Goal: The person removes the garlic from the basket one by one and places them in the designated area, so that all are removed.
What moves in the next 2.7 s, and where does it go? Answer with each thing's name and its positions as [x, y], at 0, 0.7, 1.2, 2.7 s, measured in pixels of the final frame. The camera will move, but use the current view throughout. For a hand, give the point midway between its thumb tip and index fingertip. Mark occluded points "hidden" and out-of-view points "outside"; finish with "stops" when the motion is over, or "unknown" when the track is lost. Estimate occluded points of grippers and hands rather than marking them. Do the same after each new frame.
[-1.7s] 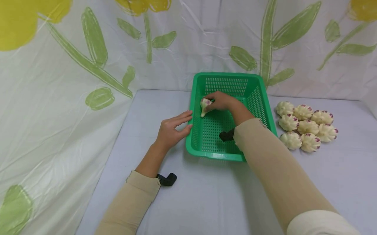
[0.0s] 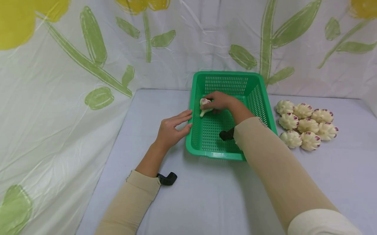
white garlic bulb with purple tips: [205, 106] [205, 104] [204, 101] [235, 76]
right hand: [200, 104] [201, 105] [200, 102] [227, 77]

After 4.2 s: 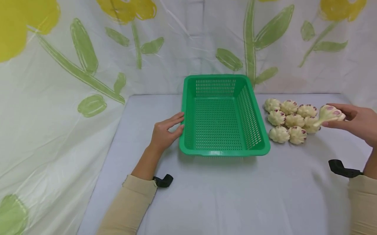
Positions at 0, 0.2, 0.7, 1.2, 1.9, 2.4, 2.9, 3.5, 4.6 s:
white garlic bulb with purple tips: hidden [334, 121] [331, 134] [321, 139] [318, 139] [317, 140] [317, 140] [314, 139] [312, 140]

